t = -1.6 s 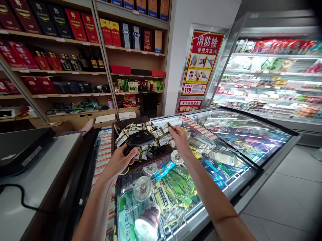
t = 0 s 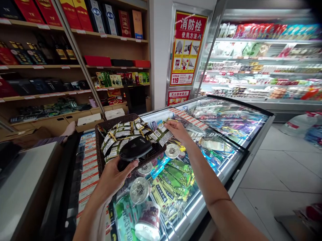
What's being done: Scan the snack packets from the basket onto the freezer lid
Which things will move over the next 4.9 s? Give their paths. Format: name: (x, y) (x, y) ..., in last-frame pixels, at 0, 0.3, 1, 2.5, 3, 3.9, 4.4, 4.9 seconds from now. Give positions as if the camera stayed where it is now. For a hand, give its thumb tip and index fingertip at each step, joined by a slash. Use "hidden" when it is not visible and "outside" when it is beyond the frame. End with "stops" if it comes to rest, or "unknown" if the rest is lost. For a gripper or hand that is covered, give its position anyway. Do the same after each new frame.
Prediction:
black handheld barcode scanner: (134, 150) (132, 149) (110, 147) (131, 147) (106, 144) (128, 148) (130, 148) (115, 145)
black, white and gold snack packet: (162, 135) (161, 136) (187, 132) (187, 132) hidden hidden hidden hidden
black, white and gold snack packet: hidden hidden (138, 143) (154, 134) (175, 124) (186, 131) (186, 131) hidden
black, white and gold snack packet: hidden hidden hidden hidden (151, 137) (154, 134) (154, 135) (175, 124)
left hand: (137, 160)/(133, 166) (136, 159)/(131, 165) (116, 157)/(111, 161) (137, 157)/(131, 164) (115, 151)/(112, 156) (132, 159)/(128, 164) (133, 159)/(129, 165) (120, 155)/(118, 160)
right hand: (163, 124)/(166, 129) (163, 124)/(165, 129) (144, 143)/(142, 135) (153, 128)/(157, 133) (179, 118)/(175, 121) (160, 125)/(161, 127) (157, 127)/(159, 129) (171, 123)/(173, 125)

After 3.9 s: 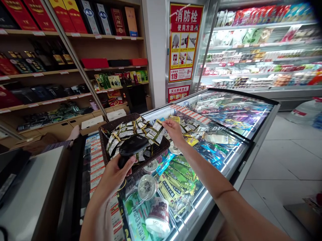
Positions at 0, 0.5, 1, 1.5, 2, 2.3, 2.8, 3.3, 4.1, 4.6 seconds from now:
black handheld barcode scanner: (132, 147) (134, 147) (119, 145) (120, 145) (132, 147) (126, 145) (114, 145) (116, 146) (119, 145) (115, 146)
black, white and gold snack packet: (156, 132) (156, 133) (176, 120) (180, 123) (180, 123) hidden hidden hidden hidden hidden
black, white and gold snack packet: hidden hidden (147, 143) (150, 136) (152, 130) (162, 121) (181, 124) (181, 124) hidden hidden
black, white and gold snack packet: hidden hidden (137, 155) (137, 155) (137, 155) (137, 155) (137, 155) (142, 143) (173, 116) (175, 123)
left hand: (137, 158)/(134, 162) (138, 157)/(135, 163) (125, 154)/(124, 160) (126, 154)/(124, 160) (137, 156)/(134, 165) (131, 155)/(129, 162) (120, 154)/(119, 160) (121, 154)/(121, 161) (123, 155)/(121, 163) (120, 155)/(120, 161)
right hand: (161, 122)/(163, 124) (159, 124)/(161, 126) (173, 119)/(175, 122) (155, 133)/(155, 130) (158, 127)/(158, 125) (171, 119)/(173, 120) (140, 151)/(136, 145) (148, 137)/(150, 136) (178, 119)/(181, 121) (141, 156)/(147, 160)

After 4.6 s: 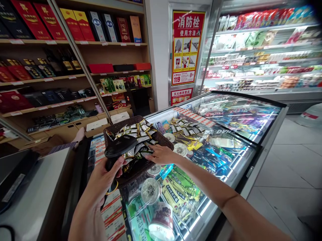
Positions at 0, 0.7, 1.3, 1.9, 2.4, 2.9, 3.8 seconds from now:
black handheld barcode scanner: (120, 148) (119, 147) (122, 147) (123, 148) (128, 149) (129, 149) (121, 147)
black, white and gold snack packet: hidden hidden hidden (153, 140) (157, 130) (158, 131) (180, 123)
left hand: (125, 156)/(124, 163) (125, 155)/(123, 163) (128, 156)/(126, 161) (128, 155)/(128, 162) (132, 158)/(131, 164) (132, 157)/(133, 166) (124, 157)/(125, 164)
right hand: (144, 158)/(150, 163) (152, 154)/(157, 151) (154, 152)/(155, 151) (161, 137)/(159, 137) (168, 126)/(166, 128) (170, 128)/(167, 130) (177, 126)/(178, 126)

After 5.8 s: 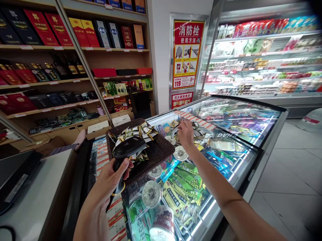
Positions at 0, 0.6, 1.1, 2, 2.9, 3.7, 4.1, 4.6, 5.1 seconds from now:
black handheld barcode scanner: (128, 149) (119, 147) (118, 146) (120, 146) (120, 146) (121, 147) (123, 147) (130, 149) (126, 148)
black, white and gold snack packet: (176, 131) (183, 131) hidden hidden hidden hidden hidden hidden hidden
black, white and gold snack packet: hidden hidden hidden (147, 153) (160, 138) (158, 141) (161, 144) (162, 134) (180, 126)
left hand: (131, 157)/(131, 167) (123, 154)/(124, 164) (123, 154)/(124, 164) (124, 154)/(125, 160) (124, 155)/(125, 161) (125, 154)/(125, 162) (128, 155)/(126, 164) (133, 158)/(131, 167) (129, 157)/(129, 166)
right hand: (181, 128)/(178, 130) (140, 169)/(137, 165) (139, 167)/(134, 164) (146, 160)/(150, 150) (155, 140)/(157, 136) (155, 143)/(155, 146) (153, 143)/(159, 141) (167, 129)/(171, 132) (183, 127)/(180, 124)

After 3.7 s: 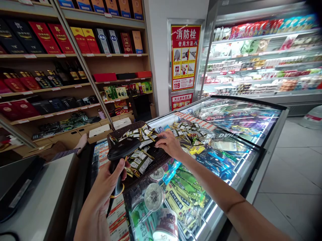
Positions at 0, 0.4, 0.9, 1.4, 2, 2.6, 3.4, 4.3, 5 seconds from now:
black handheld barcode scanner: (123, 149) (124, 150) (132, 151) (128, 151) (125, 150) (124, 151) (132, 153) (124, 152) (124, 152)
black, white and gold snack packet: (159, 143) (162, 145) (162, 136) (180, 127) (184, 130) hidden hidden hidden hidden
black, white and gold snack packet: (145, 164) (145, 164) (145, 164) (145, 164) (145, 164) (161, 142) (165, 137) (185, 133) hidden
black, white and gold snack packet: hidden hidden hidden hidden hidden (144, 155) (144, 155) (144, 155) (158, 143)
left hand: (126, 157)/(127, 164) (129, 158)/(128, 166) (135, 161)/(133, 169) (131, 159)/(130, 168) (129, 158)/(129, 167) (128, 160)/(129, 167) (135, 163)/(132, 173) (127, 160)/(128, 169) (127, 161)/(128, 169)
right hand: (156, 145)/(156, 148) (154, 145)/(160, 143) (167, 130)/(171, 134) (184, 128)/(180, 125) (147, 162)/(149, 153) (163, 133)/(166, 136) (168, 130)/(169, 133) (146, 165)/(150, 170) (158, 140)/(163, 136)

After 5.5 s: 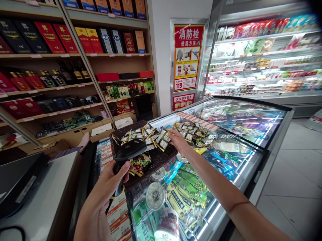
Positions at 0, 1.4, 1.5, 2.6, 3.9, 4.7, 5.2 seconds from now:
black handheld barcode scanner: (129, 151) (134, 153) (132, 152) (132, 153) (125, 151) (123, 157) (122, 161)
black, white and gold snack packet: (163, 140) (188, 128) (189, 128) hidden hidden hidden hidden
black, white and gold snack packet: hidden (152, 141) (152, 141) (161, 140) (199, 126) (196, 128) (196, 128)
right hand: (167, 134)/(167, 133) (189, 128)/(191, 129) (180, 130)/(182, 131) (167, 134)/(170, 135) (198, 127)/(203, 124) (149, 164)/(145, 162) (150, 166)/(140, 158)

